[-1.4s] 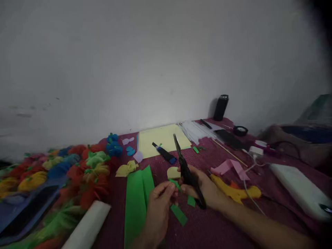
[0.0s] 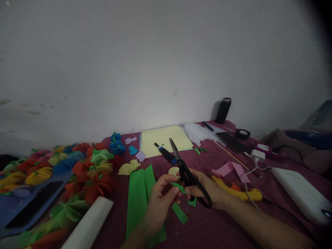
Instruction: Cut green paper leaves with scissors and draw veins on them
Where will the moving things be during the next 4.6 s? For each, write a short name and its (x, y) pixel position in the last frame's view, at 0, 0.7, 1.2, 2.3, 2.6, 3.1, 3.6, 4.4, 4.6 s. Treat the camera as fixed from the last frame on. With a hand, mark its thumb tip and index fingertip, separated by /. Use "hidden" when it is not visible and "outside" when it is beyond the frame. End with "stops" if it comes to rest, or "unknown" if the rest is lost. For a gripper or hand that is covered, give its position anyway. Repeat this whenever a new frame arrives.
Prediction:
small green paper leaf: (178, 187) (178, 188) (178, 187) (176, 186) stops
left hand: (179, 188)/(177, 182) (178, 185)/(176, 188) (174, 178)/(174, 189) (173, 180)/(174, 186) (174, 179)/(175, 183) (171, 178)/(169, 183) (178, 185)/(175, 188) (178, 183)/(176, 189) (182, 187)/(179, 187)
right hand: (184, 192)/(177, 176) (183, 190)/(177, 177) (182, 191)/(179, 175) (179, 190)/(179, 173) (181, 189)/(179, 174) (181, 186)/(180, 172) (181, 188)/(180, 172) (181, 191)/(182, 171) (181, 188)/(182, 171)

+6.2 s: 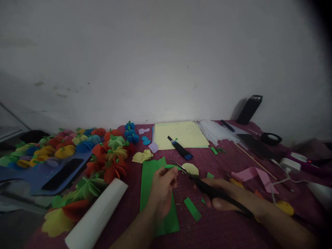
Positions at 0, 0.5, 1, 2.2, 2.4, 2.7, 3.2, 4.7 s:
black-handled scissors: (205, 186) (204, 186) (205, 186) (205, 176) (205, 175) (214, 170) (201, 184) (206, 176)
small green paper leaf: (172, 167) (172, 167) (172, 167) (174, 168) (175, 168) (189, 180) (193, 187) (199, 185)
left hand: (179, 168)/(176, 173) (179, 167)/(175, 173) (179, 168)/(176, 172) (181, 167)/(177, 174) (183, 169)/(180, 175) (198, 183)/(196, 189) (201, 192)/(202, 198) (204, 191)/(200, 184)
right hand: (212, 206)/(198, 193) (208, 203)/(199, 195) (208, 202)/(203, 200) (207, 192)/(195, 177) (206, 190)/(197, 178) (205, 184)/(203, 166) (202, 190)/(196, 176) (202, 188)/(196, 171)

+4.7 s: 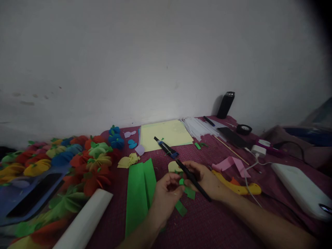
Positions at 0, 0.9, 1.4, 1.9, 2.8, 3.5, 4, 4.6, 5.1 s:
black-handled scissors: (187, 172) (188, 166) (187, 169) (195, 154) (191, 157) (190, 161) (198, 154) (196, 155) (195, 157)
small green paper leaf: (182, 182) (185, 182) (183, 182) (189, 167) (180, 177) (184, 179) (188, 168) (187, 169) (186, 172)
left hand: (186, 187)/(183, 180) (187, 184)/(186, 188) (186, 185)/(186, 193) (166, 169)/(164, 165) (184, 181)/(180, 187) (178, 177)/(176, 176) (167, 174)/(170, 175) (167, 174)/(169, 174) (172, 176)/(173, 176)
right hand: (184, 184)/(178, 169) (185, 178)/(182, 165) (184, 177)/(182, 163) (189, 163)/(189, 152) (184, 170)/(187, 161) (184, 173)/(185, 163) (189, 164)/(192, 153) (188, 165)/(191, 153) (187, 167)/(190, 157)

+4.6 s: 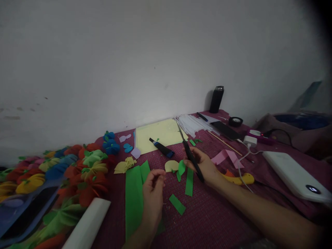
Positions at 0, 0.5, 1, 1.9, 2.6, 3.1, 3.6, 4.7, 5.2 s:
black-handled scissors: (189, 153) (188, 155) (188, 154) (184, 161) (182, 167) (180, 170) (181, 171) (185, 174) (183, 174)
small green paper leaf: (182, 168) (180, 171) (180, 173) (177, 176) (176, 178) (170, 176) (172, 175) (158, 172) (162, 174)
left hand: (162, 176)/(164, 175) (167, 177)/(169, 176) (169, 177)/(171, 176) (177, 182)/(174, 177) (178, 182)/(178, 179) (169, 173)/(170, 174) (173, 176)/(173, 175) (155, 171)/(155, 170) (162, 177)/(160, 174)
right hand: (182, 164)/(185, 152) (180, 166)/(184, 156) (182, 167)/(181, 158) (178, 173)/(178, 160) (176, 179)/(175, 164) (175, 186)/(174, 165) (175, 182)/(174, 166) (191, 186)/(178, 168) (190, 184)/(178, 174)

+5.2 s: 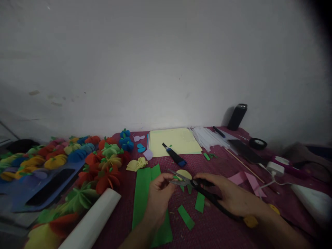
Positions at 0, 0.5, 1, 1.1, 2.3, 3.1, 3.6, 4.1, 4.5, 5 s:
black-handled scissors: (199, 185) (198, 186) (198, 186) (198, 186) (198, 186) (199, 186) (199, 187) (204, 173) (199, 179) (199, 179)
small green paper leaf: (177, 180) (178, 181) (178, 181) (178, 181) (178, 181) (179, 183) (179, 183) (185, 185) stops
left hand: (178, 182)/(175, 179) (178, 183)/(176, 182) (178, 183)/(176, 183) (179, 183)/(176, 183) (179, 183)/(177, 183) (181, 184)/(181, 184) (180, 184)/(181, 185) stops
right hand: (205, 198)/(193, 184) (205, 198)/(194, 187) (205, 198)/(195, 190) (205, 198)/(195, 190) (206, 195)/(199, 194) (207, 193)/(200, 193) (206, 192)/(199, 193) (196, 187)/(195, 174) stops

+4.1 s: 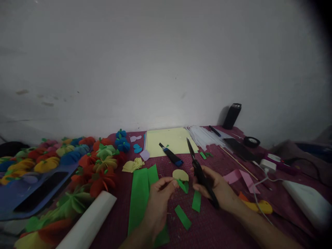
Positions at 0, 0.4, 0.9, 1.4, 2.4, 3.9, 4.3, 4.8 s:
black-handled scissors: (200, 173) (195, 178) (196, 179) (190, 181) (193, 172) stops
left hand: (177, 181)/(178, 185) (180, 184)/(182, 186) (179, 183)/(180, 185) (182, 186)/(184, 188) (183, 185)/(181, 190) (175, 177)/(181, 184) (187, 188)/(186, 194) (186, 192)/(184, 198)

